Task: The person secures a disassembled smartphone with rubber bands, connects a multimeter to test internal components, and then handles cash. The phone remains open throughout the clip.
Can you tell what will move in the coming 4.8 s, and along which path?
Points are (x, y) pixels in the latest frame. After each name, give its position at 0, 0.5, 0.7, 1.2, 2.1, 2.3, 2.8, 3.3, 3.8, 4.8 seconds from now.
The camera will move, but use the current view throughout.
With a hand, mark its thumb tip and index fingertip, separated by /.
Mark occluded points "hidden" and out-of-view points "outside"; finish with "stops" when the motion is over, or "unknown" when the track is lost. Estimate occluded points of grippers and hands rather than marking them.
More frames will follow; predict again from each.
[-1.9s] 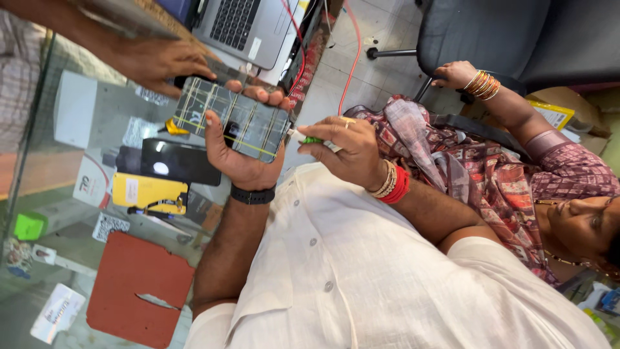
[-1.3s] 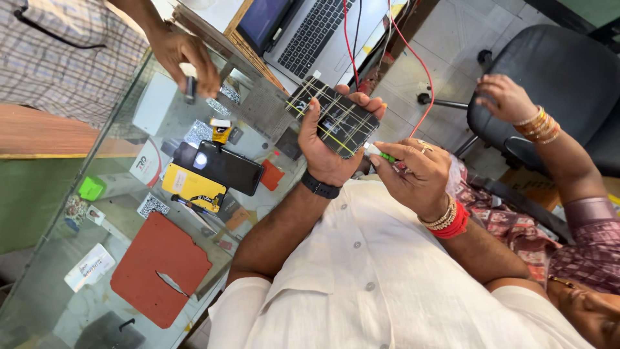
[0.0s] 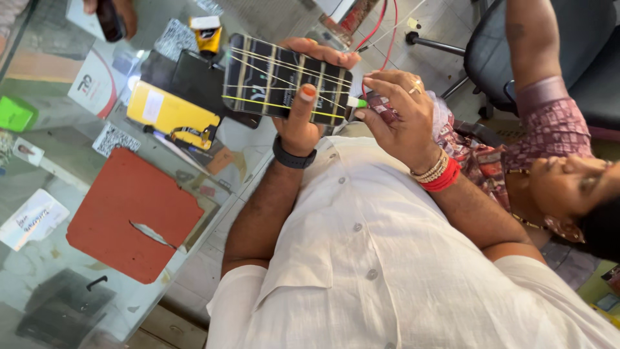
smartphone wrapped in rubber bands: (287, 81) (270, 107) (269, 102) (288, 87) (275, 11) stops
red cable with green and white plug: (358, 103) (344, 135) (342, 135) (338, 134) hidden hidden hidden (329, 57) stops
left hand: (312, 89)/(310, 48) (284, 111)/(307, 55) (271, 105)/(308, 42) (288, 89)/(310, 55) (205, 184)/(203, 185) (204, 176)/(202, 176) (216, 176)/(211, 173) (274, 189)/(268, 185) (301, 192)/(264, 200) (240, 164)/(231, 188)
right hand: (353, 112)/(367, 82) (333, 144)/(345, 103) (327, 137)/(325, 95) (333, 105)/(317, 90) (307, 41)/(304, 26) (299, 36)/(298, 12) (297, 32)/(304, 0) (333, 96)/(335, 90) (343, 113)/(350, 119) (321, 48)/(326, 25)

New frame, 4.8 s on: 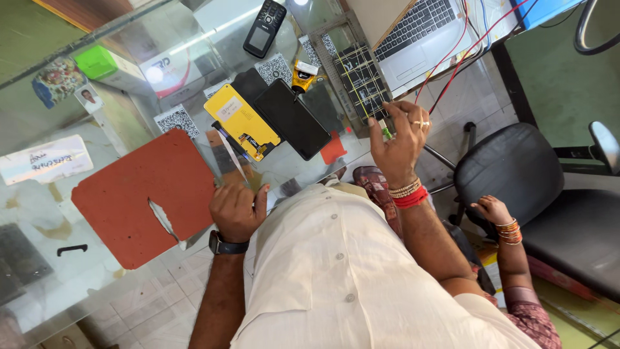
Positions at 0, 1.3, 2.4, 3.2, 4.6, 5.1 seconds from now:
left hand: (267, 184)/(248, 202) (268, 182)/(251, 200) (411, 162)/(394, 165) (402, 160)/(398, 155) (379, 221)/(367, 200) (324, 235)/(308, 222)
right hand: (372, 120)/(384, 106) (347, 110)/(387, 69) (571, 31)/(567, 31) outside (330, 64)/(327, 62) (305, 27)/(307, 25)

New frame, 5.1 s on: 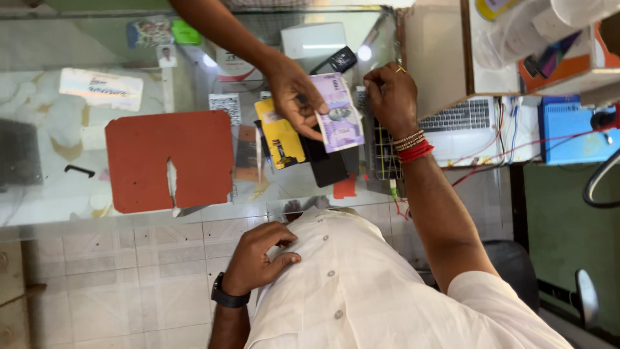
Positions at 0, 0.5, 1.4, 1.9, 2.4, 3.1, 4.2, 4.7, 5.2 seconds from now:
purple banknote: (336, 111) (368, 107) (257, 240) (250, 229) (308, 173) (222, 201) (349, 230) (365, 219) (494, 243)
left hand: (303, 259)/(294, 241) (317, 261)/(308, 241) (234, 220)/(240, 201) (244, 224)/(242, 220) (208, 202)/(204, 196) (201, 199)/(206, 192) (241, 201)/(235, 202) (342, 222)/(335, 217) (354, 267)/(361, 249)
right hand: (366, 79)/(368, 79) (416, 107)/(374, 109) (258, 232)/(257, 227) (275, 228)/(271, 210) (335, 175)/(322, 170) (245, 202)/(242, 207) (361, 233)/(355, 238) (375, 228)/(382, 221) (502, 251)/(499, 251)

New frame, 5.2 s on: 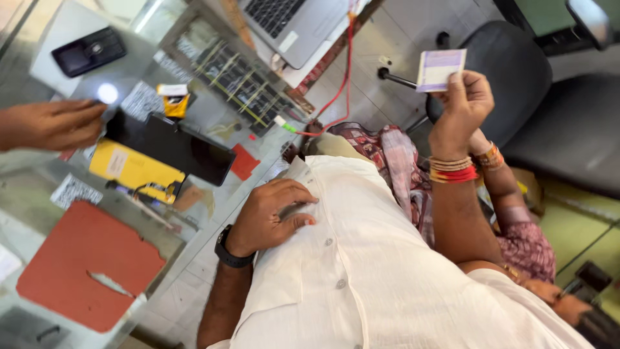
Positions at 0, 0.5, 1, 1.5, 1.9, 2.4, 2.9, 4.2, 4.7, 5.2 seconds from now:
purple banknote: (441, 71) (440, 73) hidden hidden hidden hidden outside hidden hidden hidden
left hand: (315, 221)/(310, 200) (342, 210)/(339, 180) (409, 130)/(398, 121) (392, 113)/(378, 117) (396, 116)/(381, 114) (390, 121)/(369, 123) (415, 90)/(394, 89) (245, 218)/(280, 195) (327, 177)/(308, 180) (200, 257)/(194, 258)
right hand: (457, 67)/(455, 70) (452, 64)/(450, 62) outside outside outside outside outside (377, 96)/(382, 99) (354, 146)/(363, 143) (312, 190)/(316, 183)

